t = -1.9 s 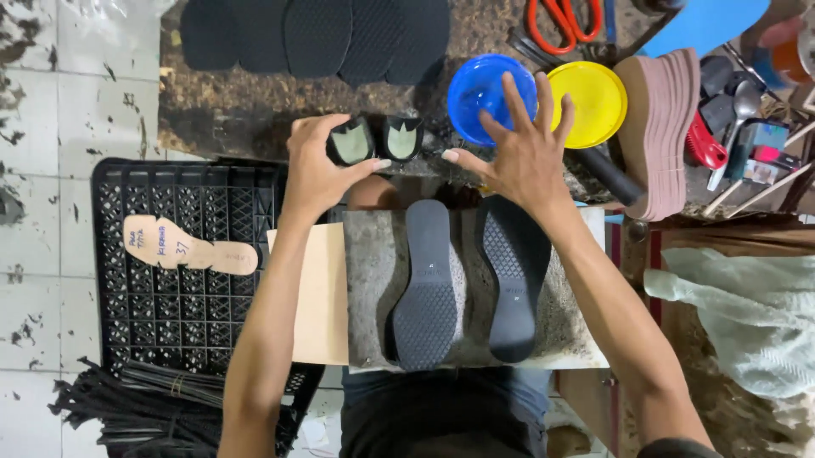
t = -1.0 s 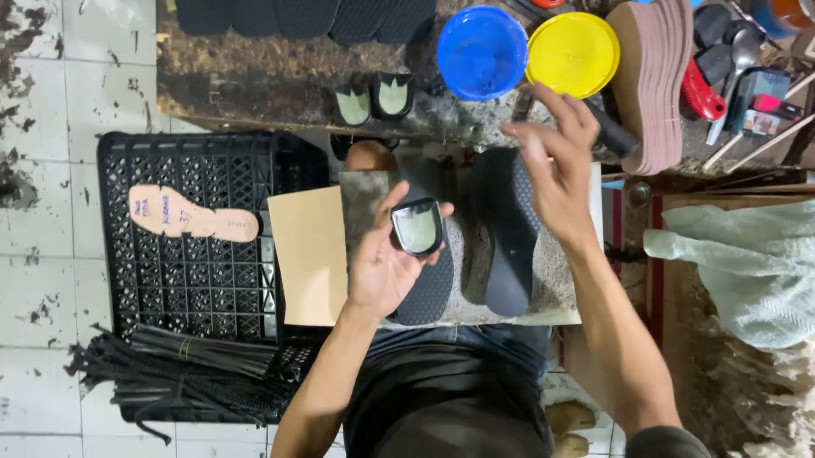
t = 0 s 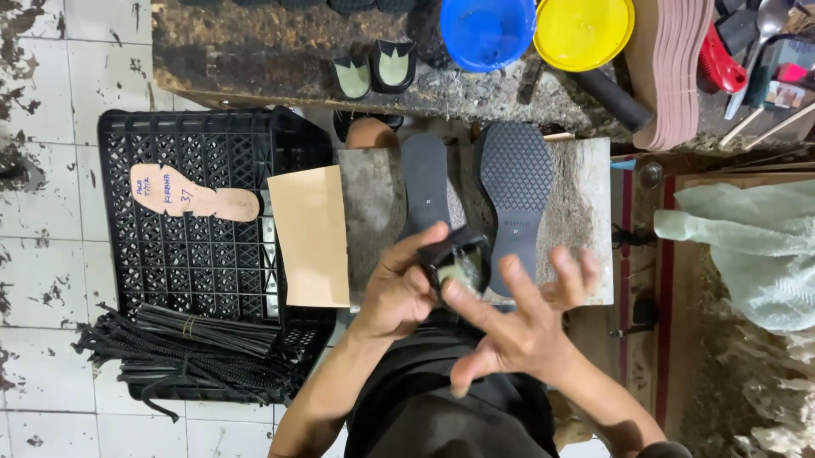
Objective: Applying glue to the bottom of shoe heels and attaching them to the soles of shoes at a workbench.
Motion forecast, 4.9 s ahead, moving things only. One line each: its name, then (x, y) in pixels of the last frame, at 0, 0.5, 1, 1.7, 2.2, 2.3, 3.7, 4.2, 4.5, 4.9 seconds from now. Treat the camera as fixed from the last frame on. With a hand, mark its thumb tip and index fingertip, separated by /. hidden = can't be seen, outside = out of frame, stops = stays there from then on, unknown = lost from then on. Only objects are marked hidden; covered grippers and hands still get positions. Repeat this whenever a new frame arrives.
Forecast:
black heel block with pale green inside: (456, 263) (457, 271) (454, 261) (458, 266) (458, 269) (455, 264) (493, 241) (486, 241) (479, 247) (482, 247)
black textured shoe sole: (427, 206) (427, 206) (427, 206) (427, 206) (427, 206) (427, 206) (427, 218) (435, 271) (448, 304) (447, 306)
left hand: (418, 275)/(436, 227) (426, 284)/(444, 235) (413, 253)/(434, 213) (421, 243)/(457, 217) (427, 258)/(457, 225) (420, 250)/(451, 218) (442, 190)/(402, 148) (408, 213)/(423, 191) (433, 241)/(462, 216) (436, 245)/(472, 232)
right hand: (449, 381)/(454, 268) (461, 364)/(483, 251) (449, 373)/(455, 277) (476, 381)/(452, 295) (467, 351)/(476, 249) (461, 360)/(471, 262) (529, 251)/(515, 184) (487, 282)/(575, 185) (474, 281)/(592, 219) (475, 281)/(599, 229)

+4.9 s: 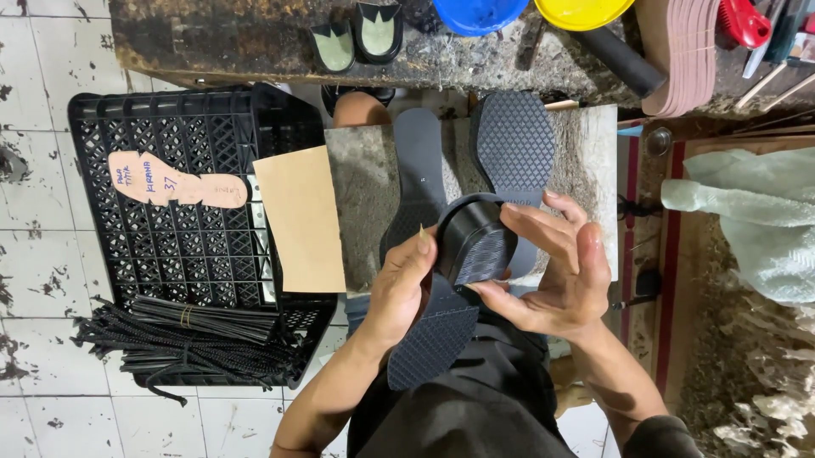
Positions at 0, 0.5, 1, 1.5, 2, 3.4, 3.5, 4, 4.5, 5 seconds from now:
black heel block with pale green inside: (478, 243) (475, 248) (477, 250) (471, 239) (475, 243) (465, 191) (468, 193) (466, 205) (478, 242) (477, 245)
black textured shoe sole: (442, 303) (446, 304) (448, 304) (447, 295) (449, 292) (452, 266) (452, 262) (450, 270) (451, 299) (448, 300)
left hand: (429, 239)/(468, 222) (436, 253)/(468, 227) (437, 255)/(472, 245) (424, 241)/(462, 222) (473, 288)/(459, 242) (465, 216)/(449, 205) (469, 223)/(454, 205) (433, 214)/(466, 206) (439, 250)/(470, 222) (435, 253)/(465, 231)
right hand: (471, 278)/(607, 225) (475, 281)/(594, 240) (480, 284)/(587, 244) (509, 280)/(564, 171) (493, 273)/(542, 170) (484, 213)/(505, 146) (487, 218)/(511, 147) (493, 232)/(560, 145) (473, 276)/(568, 224) (474, 279)/(558, 241)

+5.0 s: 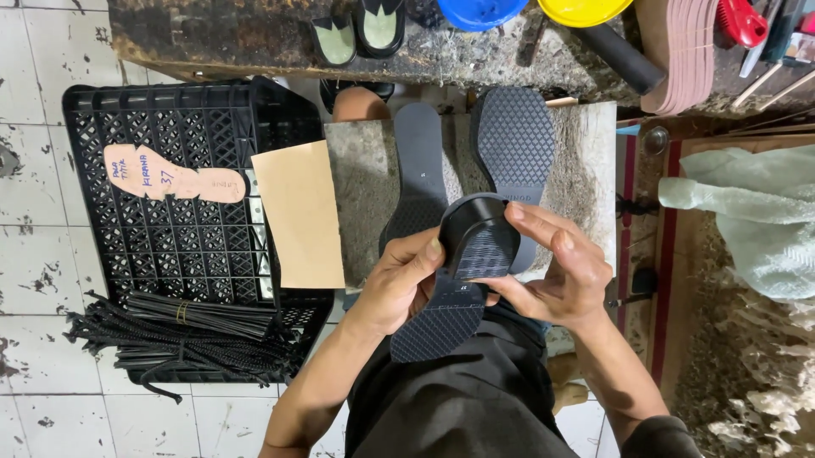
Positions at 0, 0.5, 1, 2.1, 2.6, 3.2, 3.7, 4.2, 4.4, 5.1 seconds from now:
black heel block with pale green inside: (480, 238) (477, 236) (470, 198) (464, 191) (459, 203) hidden hidden hidden hidden hidden
black textured shoe sole: (451, 293) (448, 292) (453, 266) (450, 261) (444, 260) outside outside outside stops
black heel block with pale green inside: (379, 27) (379, 27) (379, 27) (379, 27) (379, 27) (379, 27) (379, 27) (379, 27) (379, 27) (410, 154)
left hand: (437, 246)/(468, 225) (437, 244)/(466, 222) (437, 207)/(468, 185) (460, 206)/(451, 196) (457, 242)/(450, 202) outside outside outside (380, 27)/outside (433, 188)/(398, 117)
right hand: (477, 271)/(563, 232) (473, 269)/(550, 219) (515, 219)/(527, 144) (489, 208)/(511, 146) (481, 246)/(541, 134) (356, 34)/outside outside outside (440, 7)/outside (472, 28)/(497, 19)

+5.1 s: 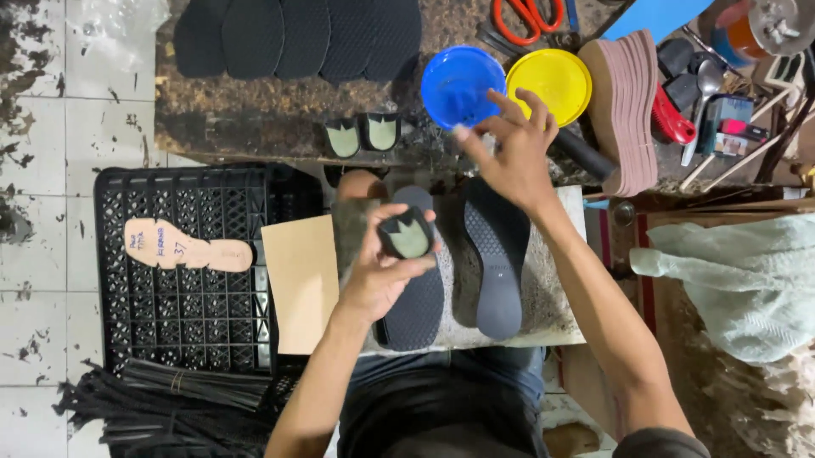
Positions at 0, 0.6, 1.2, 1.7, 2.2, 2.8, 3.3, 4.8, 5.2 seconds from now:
black heel block with pale green inside: (406, 235) (441, 303) (455, 317) (450, 317) (457, 317) (421, 269) (419, 269) (447, 367) (474, 309)
black textured shoe sole: (414, 293) (414, 293) (414, 293) (414, 293) (414, 293) (414, 293) (414, 293) (414, 293) (409, 273)
left hand: (428, 270)/(398, 210) (416, 321)/(424, 271) (417, 344)/(434, 297) (413, 321)/(440, 284) (418, 307)/(451, 282) (389, 273)/(409, 240) (386, 268)/(403, 235) (434, 365)/(447, 299) (439, 245)/(387, 205)
right hand: (456, 141)/(476, 134) (451, 400)/(441, 314) (445, 431)/(441, 341) (453, 429)/(458, 328) (458, 431)/(447, 336) (465, 180)/(483, 145) (451, 143)/(465, 155) (469, 359)/(435, 282) (500, 316)/(479, 243)

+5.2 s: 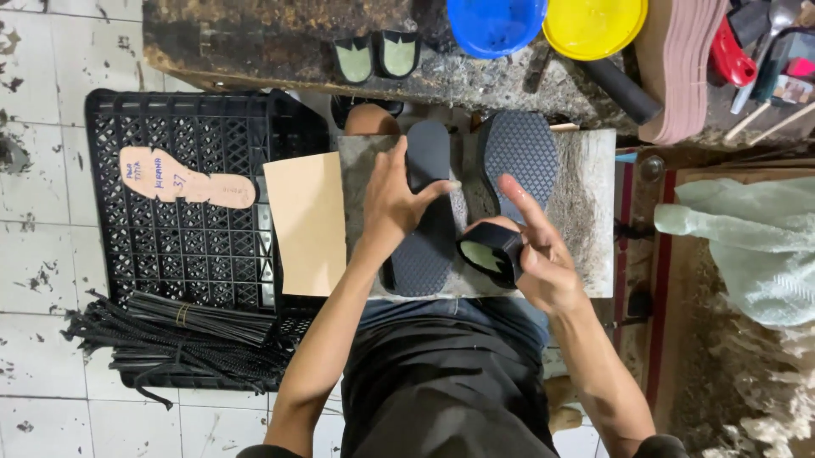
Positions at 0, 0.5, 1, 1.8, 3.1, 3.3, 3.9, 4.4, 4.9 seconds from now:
black heel block with pale green inside: (490, 253) (519, 231) (489, 249) (489, 247) (492, 253) (493, 250) (488, 237) (485, 203) (487, 205)
black textured shoe sole: (424, 211) (423, 236) (448, 299) (458, 302) (471, 298) (469, 286) (471, 288) (469, 275) (471, 271)
left hand: (460, 180)/(403, 136) (432, 207)/(429, 175) (444, 239)/(463, 202) (453, 250)/(480, 219) (449, 251)/(474, 224) (483, 301)/(476, 232) (486, 271)/(477, 231) (484, 223)/(473, 202) (483, 226)/(472, 207)
right hand: (525, 256)/(505, 178) (556, 240)/(562, 168) (478, 283)/(590, 224) (482, 278)/(588, 226) (516, 278)/(552, 189) (514, 279)/(560, 187) (506, 272)/(542, 182) (502, 222)/(532, 156) (506, 224)/(541, 153)

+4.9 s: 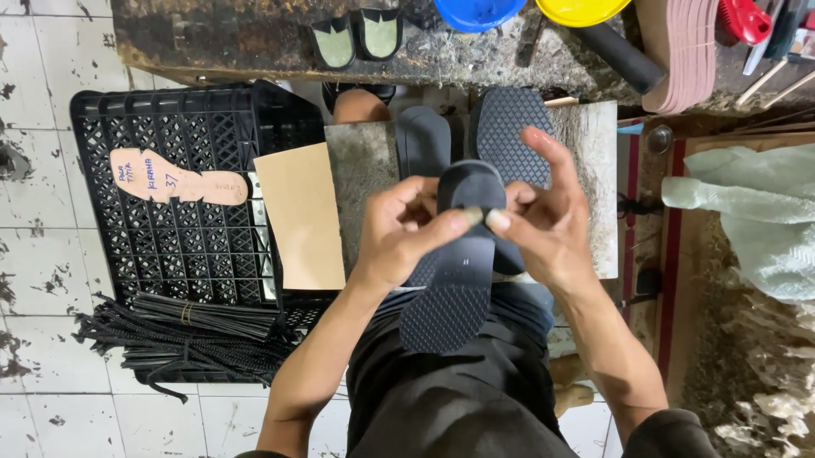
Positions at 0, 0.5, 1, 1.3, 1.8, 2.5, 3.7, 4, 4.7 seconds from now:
black heel block with pale green inside: (471, 193) (475, 220) (457, 155) (449, 146) (392, 94) hidden hidden hidden hidden
black textured shoe sole: (456, 265) (455, 278) (446, 231) (440, 224) (400, 181) outside outside stops
black heel block with pale green inside: (334, 43) (334, 43) (334, 43) (334, 43) (334, 43) (334, 43) (334, 43) (334, 43) (408, 189)
left hand: (466, 218)/(457, 196) (469, 264)/(463, 220) (454, 168)/(442, 156) (447, 156)/(437, 147) (385, 105)/(377, 98) outside outside (348, 71)/(328, 4) (433, 210)/(421, 167)
right hand: (493, 213)/(527, 134) (494, 261)/(560, 150) (479, 169)/(513, 101) (472, 159)/(505, 92) (411, 101)/(444, 29) outside (422, 10)/outside (428, 26)/outside (465, 41)/(488, 29)

